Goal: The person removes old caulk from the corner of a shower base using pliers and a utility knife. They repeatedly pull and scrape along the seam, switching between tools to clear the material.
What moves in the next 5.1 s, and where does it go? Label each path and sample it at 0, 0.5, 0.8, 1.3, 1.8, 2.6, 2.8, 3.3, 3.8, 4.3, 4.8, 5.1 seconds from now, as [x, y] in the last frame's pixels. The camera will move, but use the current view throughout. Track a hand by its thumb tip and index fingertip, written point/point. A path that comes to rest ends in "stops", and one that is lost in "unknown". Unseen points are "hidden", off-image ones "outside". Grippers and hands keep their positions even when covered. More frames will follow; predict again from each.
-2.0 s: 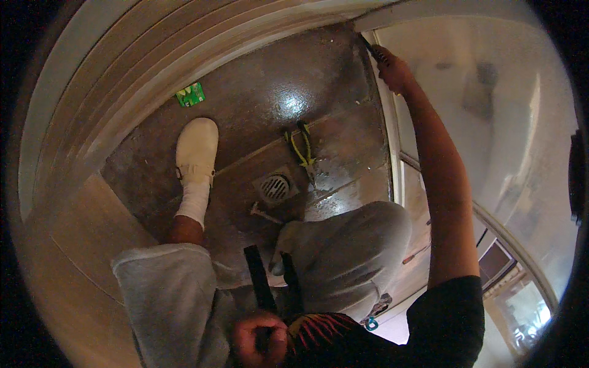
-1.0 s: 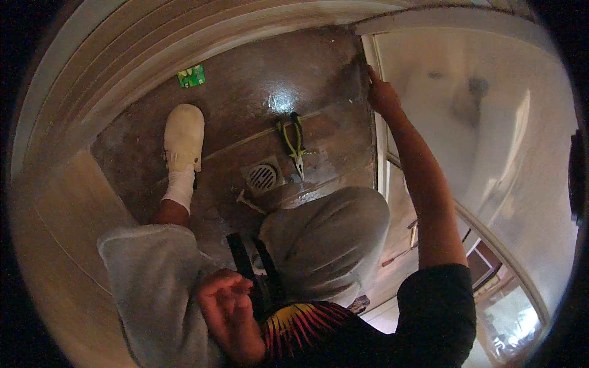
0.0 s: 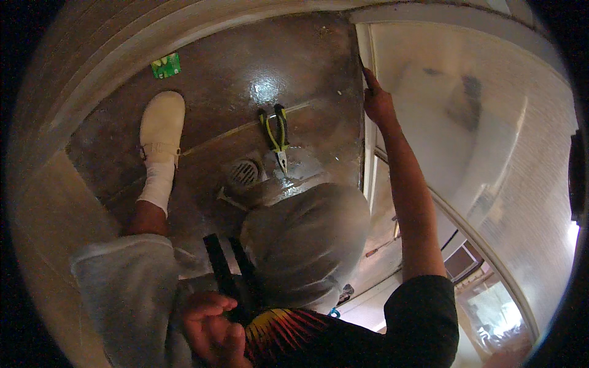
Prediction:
yellow and black utility knife: [364, 74] [361, 66] [366, 65] [364, 65] [360, 77] [362, 91] [364, 93] [364, 110] [366, 130] [360, 139] [362, 163] [362, 169]
left hand: [236, 324]/[216, 304] [241, 325]/[219, 305] [241, 323]/[220, 302] [247, 323]/[226, 302] [237, 323]/[215, 300] [214, 323]/[189, 299] [210, 325]/[189, 303] [213, 335]/[178, 301] [211, 320]/[192, 300] [196, 322]/[188, 299] [198, 321]/[195, 297] [192, 318]/[178, 290]
right hand: [364, 88]/[365, 67] [360, 80]/[363, 61] [364, 78]/[367, 59] [363, 81]/[365, 59] [364, 94]/[363, 72] [368, 112]/[364, 89] [369, 114]/[366, 91] [368, 130]/[367, 104] [367, 149]/[369, 124] [365, 157]/[364, 136] [366, 178]/[365, 156] [365, 182]/[364, 161]

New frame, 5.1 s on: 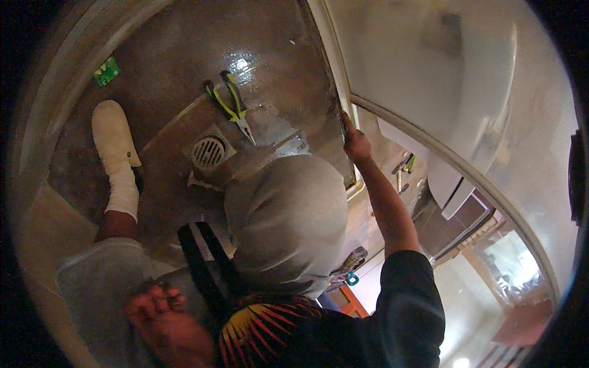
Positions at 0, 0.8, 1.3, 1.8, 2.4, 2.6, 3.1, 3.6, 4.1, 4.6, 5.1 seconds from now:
yellow and black utility knife: [342, 122] [346, 144] [343, 159] [337, 90] [314, 81] [309, 97] [304, 75] [298, 59] [294, 59] [287, 23] [278, 7]
left hand: [155, 318]/[140, 290] [137, 303]/[128, 283] [134, 314]/[123, 286] unknown
right hand: [349, 136]/[343, 113] [353, 160]/[348, 138] [340, 169]/[343, 149] [331, 96]/[330, 91] [311, 83]/[310, 75] [310, 95]/[318, 89] [302, 75]/[309, 69] [303, 56]/[308, 50] [296, 54]/[302, 49] [291, 22]/[298, 17] [282, 3]/[288, 1]

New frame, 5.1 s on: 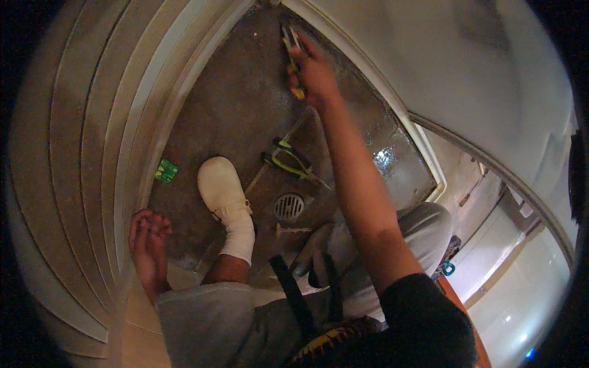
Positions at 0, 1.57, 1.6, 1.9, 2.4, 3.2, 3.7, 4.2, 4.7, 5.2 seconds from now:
yellow and black utility knife: [293, 55] [263, 50] [266, 46] [263, 49] [249, 38] [227, 97] [259, 48] [245, 55] [243, 58] [244, 63]
left hand: [142, 222]/[147, 212] [148, 220]/[155, 211] [150, 217]/[157, 209] [154, 217]/[160, 209] [140, 248]/[142, 233] [134, 244]/[130, 230] [105, 299]/[116, 236] [105, 287]/[116, 233] [101, 278]/[115, 229] [99, 297]/[114, 236]
right hand: [293, 53]/[299, 40] [254, 54]/[268, 35] [255, 51]/[269, 33] [257, 53]/[273, 29] [240, 42]/[262, 18] [222, 96]/[233, 69] [254, 46]/[271, 28] [240, 54]/[259, 32] [239, 56]/[259, 33] [237, 62]/[255, 39]

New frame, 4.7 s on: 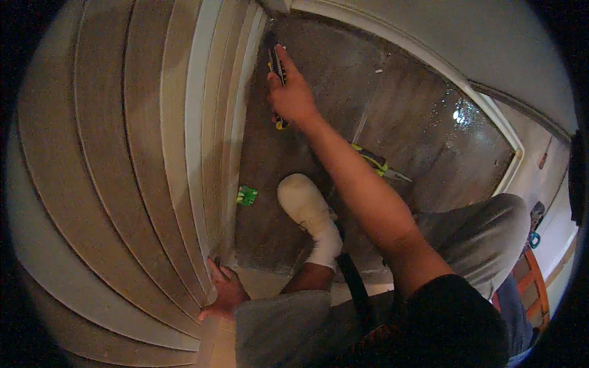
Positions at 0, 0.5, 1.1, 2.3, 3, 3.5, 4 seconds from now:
yellow and black utility knife: [277, 75] [280, 80] [290, 75] [350, 76] [374, 72] stops
green and black needle-nose pliers: [377, 165] [377, 165] [377, 165] [377, 165] [353, 158] [318, 86] [304, 69]
left hand: [194, 297]/[204, 253] [191, 313]/[204, 260] [198, 316]/[205, 259] [215, 274]/[227, 249] [288, 178]/[306, 177] [316, 105]/[316, 103] [316, 108]/[312, 99]
right hand: [274, 74]/[282, 45] [274, 81]/[281, 51] [279, 71]/[289, 41] [361, 116]/[354, 89] [352, 175]/[351, 130] [330, 103]/[332, 95] [310, 63]/[303, 75]

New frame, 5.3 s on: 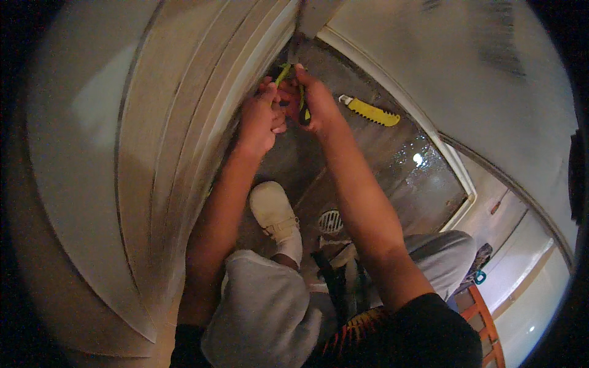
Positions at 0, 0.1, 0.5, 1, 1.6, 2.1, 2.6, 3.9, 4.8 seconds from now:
green and black needle-nose pliers: [292, 76] [291, 77] [288, 75] [285, 84] [283, 81] [292, 91] [293, 85] [302, 76] [297, 77]
left hand: [271, 83]/[275, 91] [270, 85]/[272, 86] [273, 83]/[274, 96] [270, 87]/[276, 97] [269, 89]/[273, 104] [275, 106]/[282, 124] [274, 98]/[277, 118] [292, 89]/[295, 110] [289, 85]/[294, 108]
right hand: [299, 66]/[282, 78] [298, 66]/[281, 79] [295, 62]/[276, 81] [280, 64]/[270, 85] [274, 72]/[266, 82] [290, 87]/[280, 94] [296, 79]/[279, 89] [308, 62]/[291, 82] [298, 61]/[285, 82]

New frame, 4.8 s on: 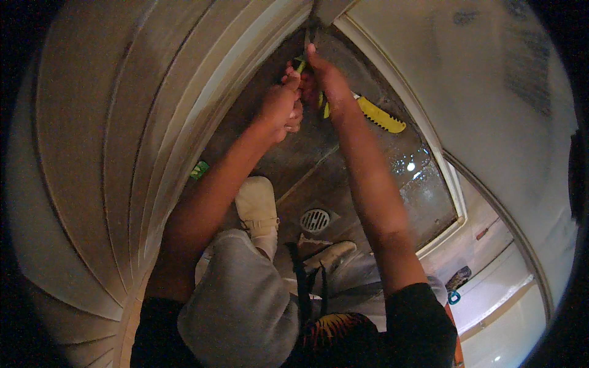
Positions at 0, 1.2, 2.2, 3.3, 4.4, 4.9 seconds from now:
green and black needle-nose pliers: [306, 63] [293, 74] [284, 75] [331, 105] [303, 62] [299, 66]
left hand: [296, 71]/[296, 95] [301, 91]/[290, 99] [284, 123]/[277, 75] [323, 160]/[319, 127] [284, 69]/[279, 90] [280, 68]/[274, 85]
right hand: [310, 47]/[292, 67] [288, 49]/[280, 66] [280, 54]/[275, 64] [321, 92]/[313, 93] [309, 63]/[296, 72] [310, 58]/[284, 64]

